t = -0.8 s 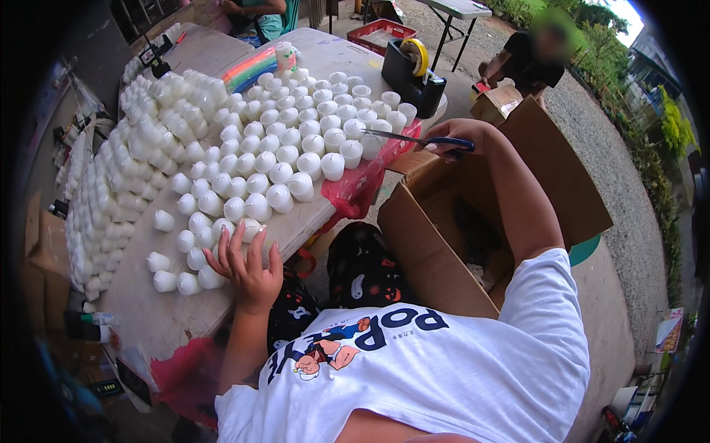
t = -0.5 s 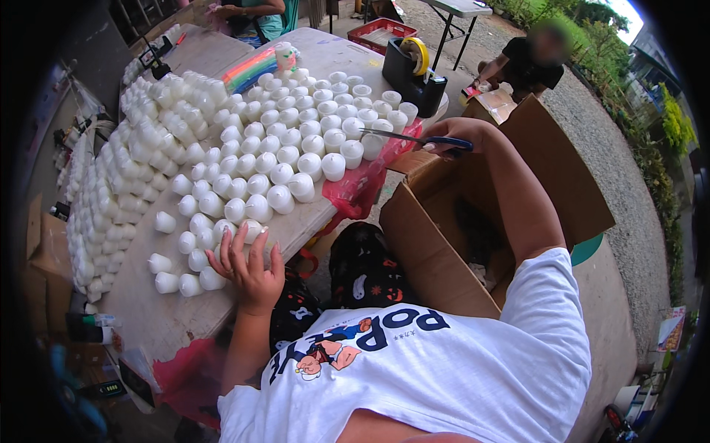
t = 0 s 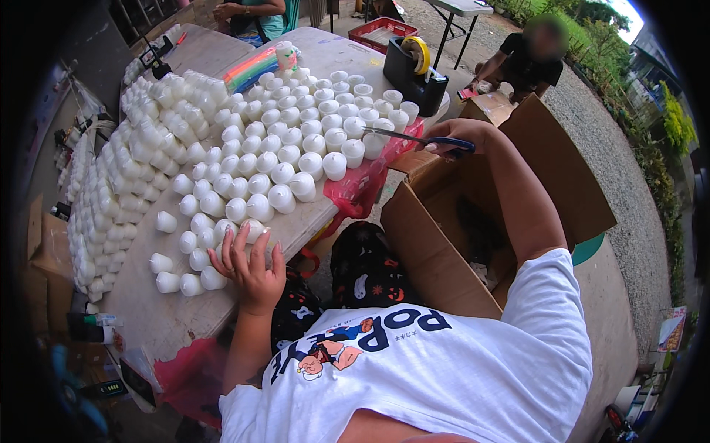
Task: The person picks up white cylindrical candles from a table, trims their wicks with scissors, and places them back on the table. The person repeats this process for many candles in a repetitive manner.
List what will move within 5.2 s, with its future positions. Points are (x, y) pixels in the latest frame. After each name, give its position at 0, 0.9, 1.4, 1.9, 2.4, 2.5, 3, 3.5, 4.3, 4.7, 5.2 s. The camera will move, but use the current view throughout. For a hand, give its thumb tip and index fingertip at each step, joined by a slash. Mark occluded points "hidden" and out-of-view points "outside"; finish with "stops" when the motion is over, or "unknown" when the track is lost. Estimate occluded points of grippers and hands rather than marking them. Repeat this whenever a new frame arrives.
blue-handled scissors: (428, 141) (425, 137) (419, 174) (418, 167) (416, 152) (417, 152) (396, 162) (391, 157) (477, 230) (474, 216) (404, 176)
right hand: (428, 150)/(419, 147) (427, 154)/(421, 143) (414, 204)/(426, 178) (407, 183)/(415, 171) (405, 169)/(411, 162) (407, 168)/(409, 165) (386, 156)/(393, 183) (377, 159)/(391, 177) (473, 243)/(486, 232) (469, 228)/(480, 214) (400, 192)/(391, 181)

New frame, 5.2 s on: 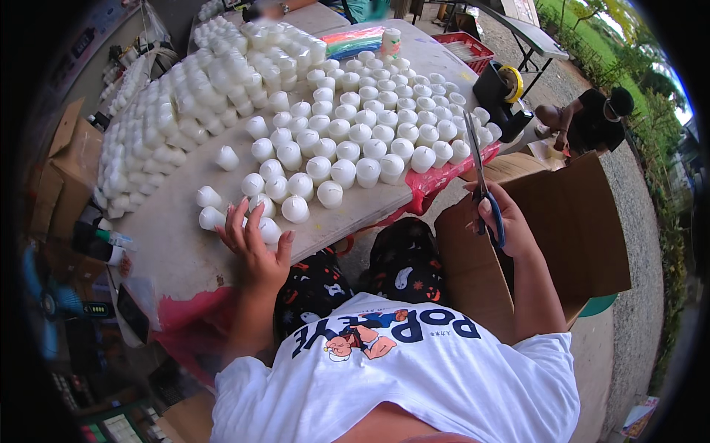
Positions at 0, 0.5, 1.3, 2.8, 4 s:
blue-handled scissors: (483, 188) (517, 275) hidden hidden hidden
white cylindrical candle: (209, 197) (209, 197) (209, 197) (209, 196) (221, 172)
white cylindrical candle: (212, 219) (212, 219) (212, 219) (217, 215) (222, 192)
left hand: (294, 233)/(261, 207) (305, 222)/(267, 191) (295, 225)/(254, 191) (256, 234)/(200, 186) (261, 261)/(261, 262)
right hand: (478, 201)/(468, 189) (511, 272)/(526, 272) (450, 244)/(452, 240) (333, 227)/(310, 197) (342, 257)/(327, 242)

